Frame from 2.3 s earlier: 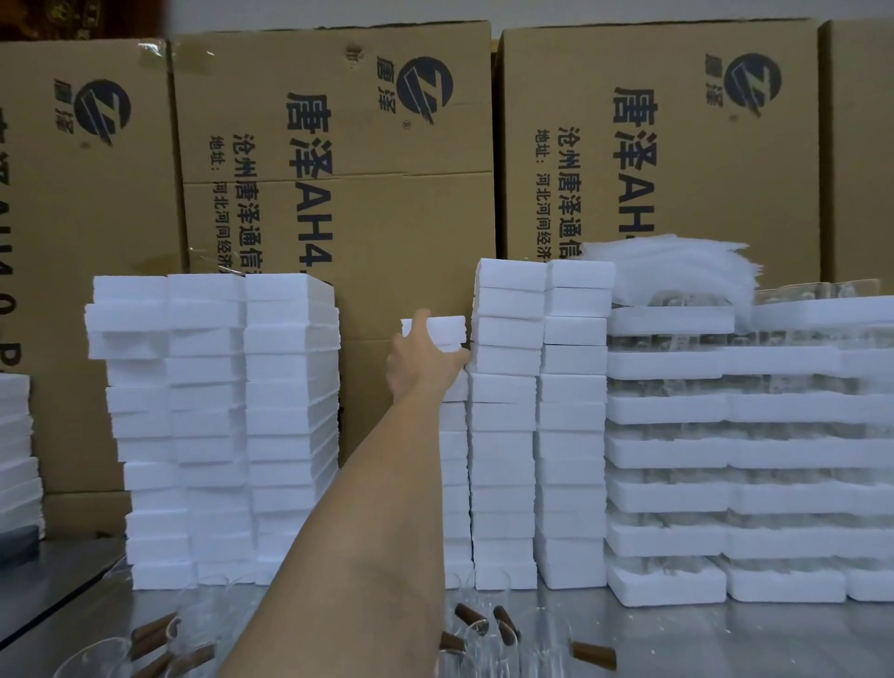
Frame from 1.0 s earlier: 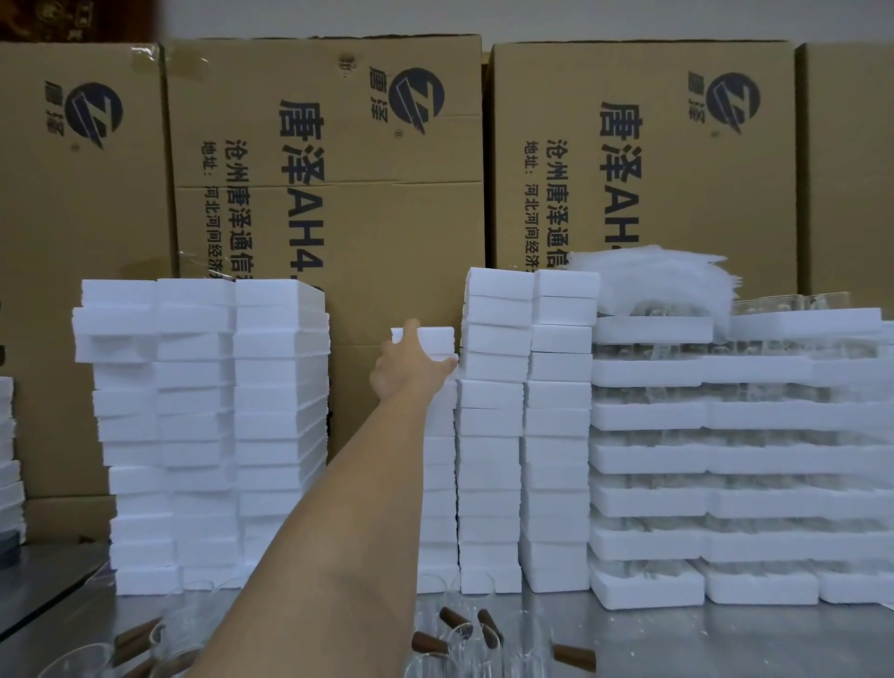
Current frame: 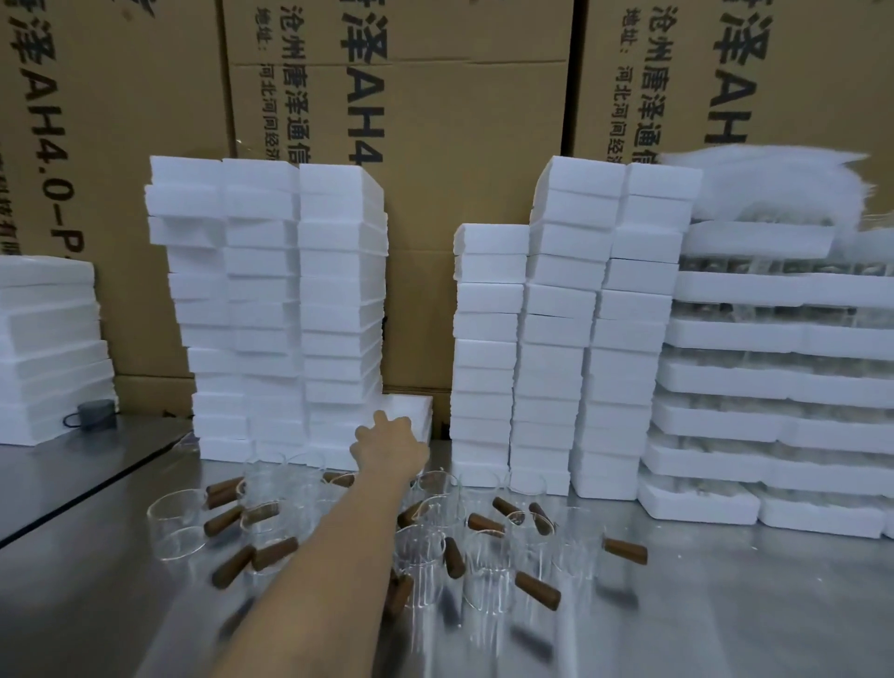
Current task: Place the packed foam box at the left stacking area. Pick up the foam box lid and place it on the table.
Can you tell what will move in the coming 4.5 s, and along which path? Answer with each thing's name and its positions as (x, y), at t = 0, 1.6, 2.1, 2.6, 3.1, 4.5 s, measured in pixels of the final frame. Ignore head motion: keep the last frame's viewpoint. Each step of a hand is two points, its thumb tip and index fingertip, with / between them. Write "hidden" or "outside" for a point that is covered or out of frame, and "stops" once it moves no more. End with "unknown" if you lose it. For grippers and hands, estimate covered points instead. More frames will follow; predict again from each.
white two-piece foam box: hidden (416, 409) (563, 545) outside stops

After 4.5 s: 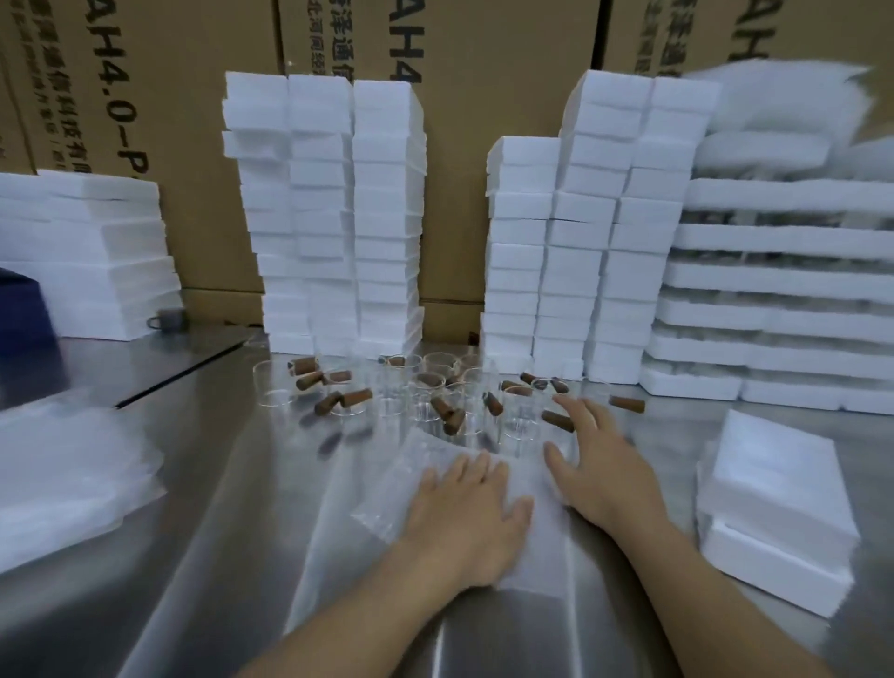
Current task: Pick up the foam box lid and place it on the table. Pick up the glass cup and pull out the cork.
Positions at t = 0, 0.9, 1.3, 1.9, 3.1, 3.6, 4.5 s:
glass cup with wooden handle: (521, 417) (541, 433) (547, 437) (528, 340) (498, 342) (511, 336) (540, 340)
clear bubble wrap bag: (468, 513) (456, 512) (456, 512) (485, 538) stops
left hand: (525, 499)/(500, 458) (525, 502)/(500, 454) (526, 502)/(502, 456) (543, 405)/(572, 409) (531, 396)/(546, 399) (542, 392)/(550, 387) (549, 392)/(557, 400)
right hand: (548, 444)/(555, 396) (577, 442)/(579, 451) (570, 451)/(580, 495) (528, 411)/(504, 423) (521, 421)/(529, 410) (524, 412)/(499, 395) (536, 409)/(491, 418)

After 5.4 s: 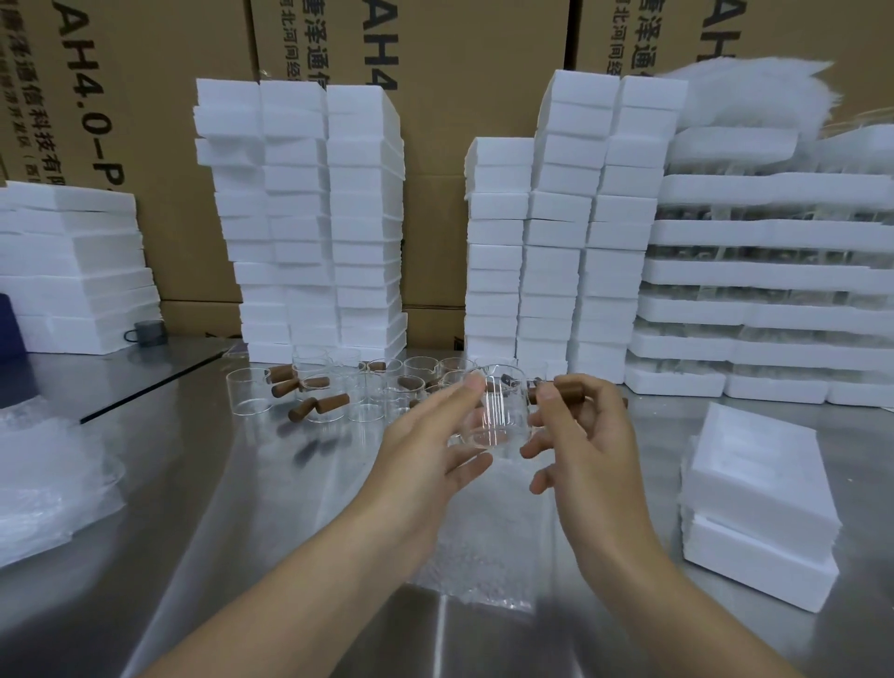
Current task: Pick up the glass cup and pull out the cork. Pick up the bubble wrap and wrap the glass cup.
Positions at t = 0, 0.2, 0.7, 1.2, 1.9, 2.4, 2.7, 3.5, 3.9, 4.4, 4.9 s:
glass cup with wooden handle: (496, 407) (489, 401) (508, 364) (510, 369) (490, 393) (468, 395) (472, 406) (513, 377) (477, 414) (491, 418) (496, 401)
clear bubble wrap bag: (454, 538) (454, 538) (454, 538) (454, 538) (454, 538) (454, 538) (454, 538) (447, 413) (460, 390) (435, 418) (390, 441)
left hand: (482, 373)/(493, 383) (478, 380)/(474, 376) (493, 372)/(518, 396) (494, 370)/(517, 400) (529, 403)/(497, 370) (477, 420)/(466, 353) (482, 438)/(480, 359) (436, 395)/(469, 385) (447, 380)/(461, 347) (537, 453)/(564, 412) (515, 436)/(544, 395)
right hand: (540, 385)/(544, 386) (501, 392)/(525, 384) (548, 360)/(489, 387) (543, 364)/(478, 402) (530, 389)/(438, 441) (491, 396)/(459, 433) (487, 436)/(470, 449) (522, 407)/(506, 417) (477, 448)/(466, 467) (508, 465)/(479, 458) (505, 473)/(491, 498)

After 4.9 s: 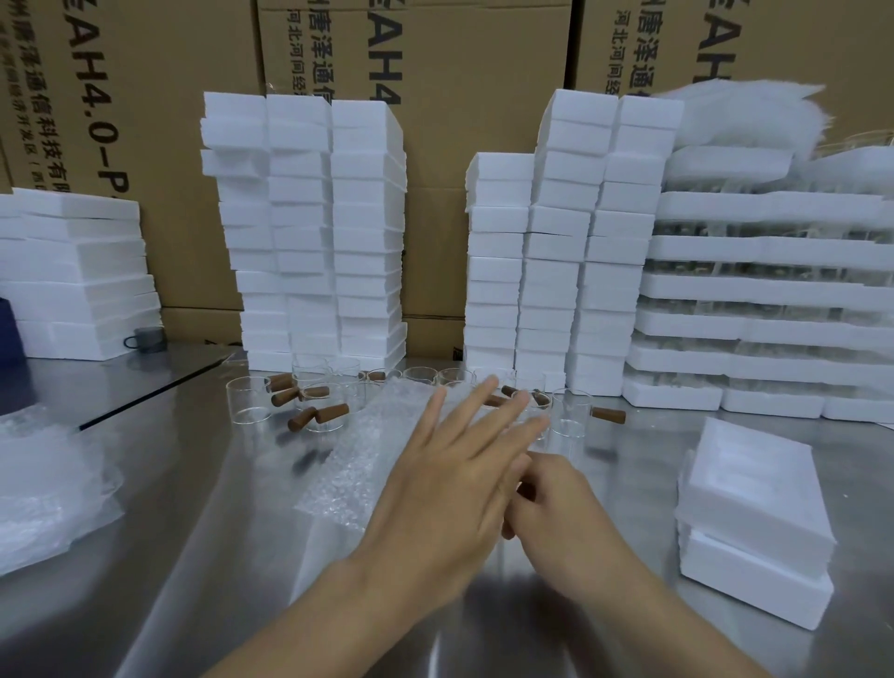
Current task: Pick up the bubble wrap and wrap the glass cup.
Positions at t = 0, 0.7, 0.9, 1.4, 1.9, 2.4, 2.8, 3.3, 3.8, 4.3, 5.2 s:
glass cup with wooden handle: (496, 414) (504, 388) (503, 387) (491, 402) (506, 400) (541, 408) (536, 418) (532, 374) (532, 381) (507, 415) (468, 408)
clear bubble wrap bag: (391, 454) (480, 363) (482, 360) (457, 381) (493, 392) (502, 430) (503, 437) (498, 448) (452, 495) (445, 573) (411, 409)
left hand: (514, 450)/(543, 409) (475, 401)/(439, 366) (480, 446)/(479, 410) (467, 430)/(470, 418) (422, 397)/(432, 412) (455, 487)/(495, 476) (460, 482)/(482, 439) (453, 400)/(458, 393) (420, 379)/(399, 411) (522, 515)/(465, 513) (410, 368)/(411, 368)
right hand: (504, 486)/(490, 511) (515, 440)/(523, 434) (509, 426)/(511, 427) (498, 437)/(496, 436) (527, 432)/(523, 443) (573, 430)/(557, 438) (564, 434)/(549, 439) (564, 398)/(544, 404) (566, 399)/(539, 417) (539, 437)/(518, 452) (493, 434)/(484, 445)

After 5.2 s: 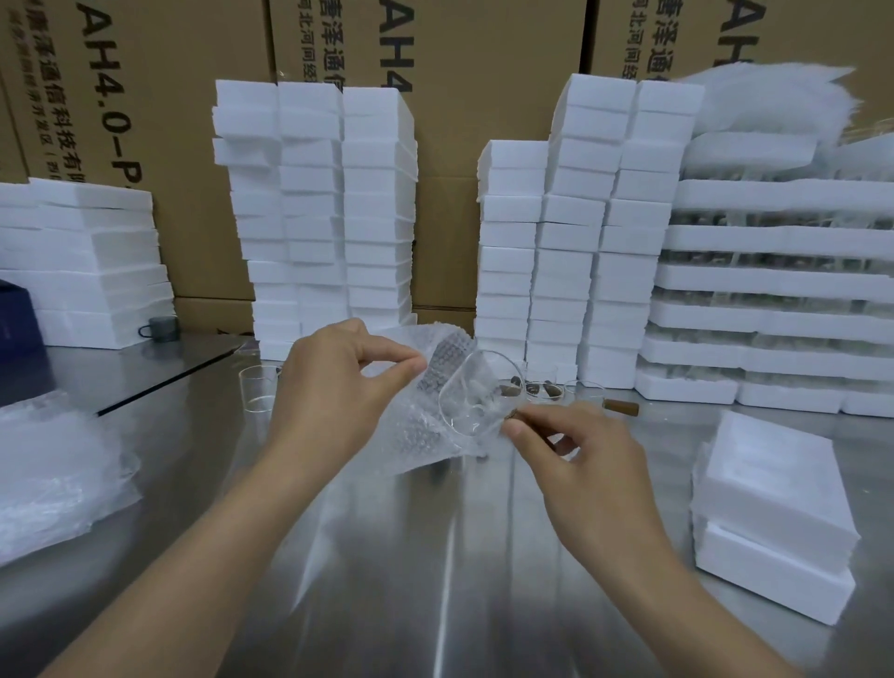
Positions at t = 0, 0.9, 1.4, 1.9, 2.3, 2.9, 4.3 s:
glass cup with wooden handle: (482, 396) (497, 408) (540, 379) (539, 370) (541, 369) (536, 379) (494, 389)
clear bubble wrap bag: (426, 396) (468, 403) (508, 353) (531, 358) (507, 369) (488, 361) (508, 400)
left hand: (424, 355)/(425, 356) (471, 398)/(468, 398) (515, 410)/(520, 415) (497, 396)/(477, 384) (480, 403)/(486, 406) (488, 405)/(503, 393) (480, 408)/(452, 307)
right hand: (507, 422)/(499, 433) (503, 438)/(498, 467) (512, 426)/(512, 434) (517, 411)/(504, 410) (521, 411)/(509, 414) (534, 419)/(529, 425) (511, 430)/(508, 415)

